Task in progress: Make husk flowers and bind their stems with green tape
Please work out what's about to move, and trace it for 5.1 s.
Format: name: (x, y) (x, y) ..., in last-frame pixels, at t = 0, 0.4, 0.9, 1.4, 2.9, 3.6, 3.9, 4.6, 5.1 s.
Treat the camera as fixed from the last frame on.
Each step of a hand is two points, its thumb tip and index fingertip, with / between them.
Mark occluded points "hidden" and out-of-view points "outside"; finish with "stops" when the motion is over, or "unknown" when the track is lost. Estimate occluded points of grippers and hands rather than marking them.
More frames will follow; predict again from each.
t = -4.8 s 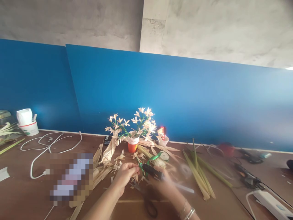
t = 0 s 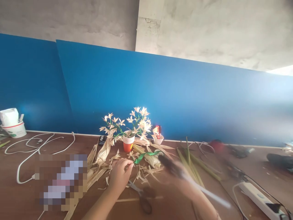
black hot glue gun: (169, 165) (179, 172) (185, 178) stops
green tape strip: (145, 155) (145, 157) (143, 160) (135, 164) (141, 168) (136, 169) (157, 164) (154, 164) (155, 163)
left hand: (131, 163)/(133, 166) (136, 164)/(136, 167) (135, 163)/(135, 166) (126, 163)/(129, 165) (133, 168)/(138, 171) (130, 163)/(133, 164) (130, 163)/(133, 164) (131, 164)/(134, 166) (132, 165)/(134, 168)
right hand: (167, 175)/(165, 171) (185, 177)/(180, 167) (140, 172)/(137, 150) (142, 166)/(136, 169) (139, 172)/(139, 175) (142, 173)/(139, 175) (136, 163)/(132, 157) (135, 164)/(132, 167) (136, 165)/(134, 169)

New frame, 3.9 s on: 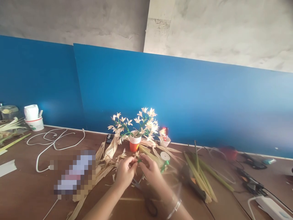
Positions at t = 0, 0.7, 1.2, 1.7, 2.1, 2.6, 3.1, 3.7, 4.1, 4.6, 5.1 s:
husk flower sprig: (138, 161) (139, 163) (140, 163) (141, 165) (142, 166) (141, 165) (140, 164) (139, 164) (137, 162) (136, 162) (141, 166)
green tape strip: (164, 166) (160, 166) (161, 166) (162, 165) (162, 166) (162, 165) (162, 166) (161, 166) (161, 165) (142, 166) (150, 183)
left hand: (137, 163)/(139, 164) (138, 164)/(140, 166) (138, 165)/(140, 168) (140, 163)/(142, 164) (143, 166)/(143, 167) (142, 166)/(143, 171) (137, 165)/(139, 168) (138, 165)/(138, 167) (137, 162)/(137, 165) (137, 162)/(137, 166) (144, 166)/(142, 170)
right hand: (142, 164)/(138, 157) (142, 165)/(139, 167) (142, 165)/(140, 169) (144, 165)/(145, 169) (142, 167)/(143, 171) (142, 168)/(144, 173) (142, 168)/(141, 173) (142, 166)/(140, 171) (142, 164)/(145, 172) (144, 162)/(149, 173) (143, 163)/(142, 165)

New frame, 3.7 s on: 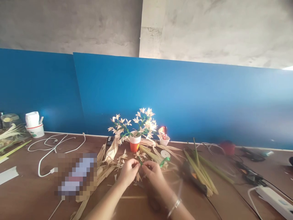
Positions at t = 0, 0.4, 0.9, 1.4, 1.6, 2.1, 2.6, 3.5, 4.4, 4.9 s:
dark-handled scissors: (149, 195) (149, 195) (149, 195) (149, 195) (149, 195) (149, 195) (149, 195) (156, 191) (145, 178) (145, 176)
green tape strip: (162, 163) (162, 163) (143, 165) (152, 180) (153, 179) (153, 179) (150, 157) (151, 163) (150, 161) (150, 160)
left hand: (139, 163)/(140, 166) (138, 161)/(138, 164) (138, 160)/(138, 165) (145, 164)/(144, 168) (146, 167)/(145, 168) (147, 168)/(146, 171) (139, 160)/(137, 164) (136, 159)/(136, 156) (140, 164)/(140, 161) (139, 163)/(138, 162)
right hand: (143, 165)/(142, 170) (143, 162)/(146, 170) (144, 161)/(151, 171) (144, 161)/(143, 164) (144, 160)/(143, 164) (145, 161)/(145, 161) (160, 159)/(157, 153) (160, 196)/(152, 189) (141, 175)/(139, 170) (143, 176)/(138, 170)

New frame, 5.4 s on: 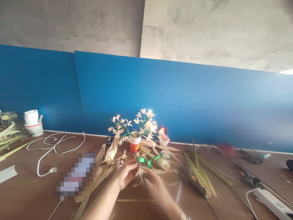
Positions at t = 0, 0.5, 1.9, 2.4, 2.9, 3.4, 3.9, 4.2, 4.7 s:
dark-handled scissors: (144, 178) (144, 178) (145, 179) (145, 178) (145, 178) (147, 178) (146, 177) (146, 177) (148, 172)
green tape strip: (150, 161) (150, 161) (149, 160) (149, 160) (149, 159) (149, 160) (148, 159) (149, 159) (149, 154)
right hand: (143, 178)/(138, 169) (144, 177)/(138, 168) (141, 178)/(137, 170) (140, 178)/(137, 170) (141, 177)/(138, 170) (142, 177)/(140, 172) (143, 178)/(139, 172) (142, 178)/(138, 173) (145, 173)/(145, 168)

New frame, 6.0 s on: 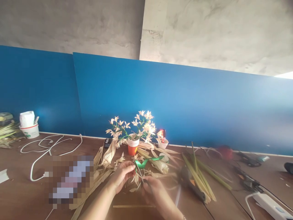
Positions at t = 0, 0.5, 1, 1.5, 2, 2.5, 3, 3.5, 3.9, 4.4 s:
dark-handled scissors: (143, 181) (143, 181) (144, 176) (142, 179) (142, 181) (143, 178) (145, 175) (147, 182) hidden hidden
husk flower sprig: (136, 169) (135, 169) (135, 169) (136, 170) (136, 172) (136, 171) (135, 169) (138, 169) (139, 170) (143, 167)
left hand: (136, 166)/(135, 168) (136, 166)/(135, 167) (136, 166)/(135, 169) (137, 168)/(135, 170) (138, 167)/(135, 170) (137, 168)/(135, 169) (136, 166)/(134, 165) (138, 166)/(138, 168) (139, 166)/(139, 169) (139, 165)/(139, 172)
right hand: (143, 182)/(141, 182) (142, 183)/(141, 181) (143, 177)/(143, 176) (144, 179)/(142, 183) (144, 178)/(143, 184) (144, 177)/(143, 183) (148, 185)/(145, 182) (149, 188)/(146, 183) (150, 174)/(145, 169) (144, 168)/(142, 170)

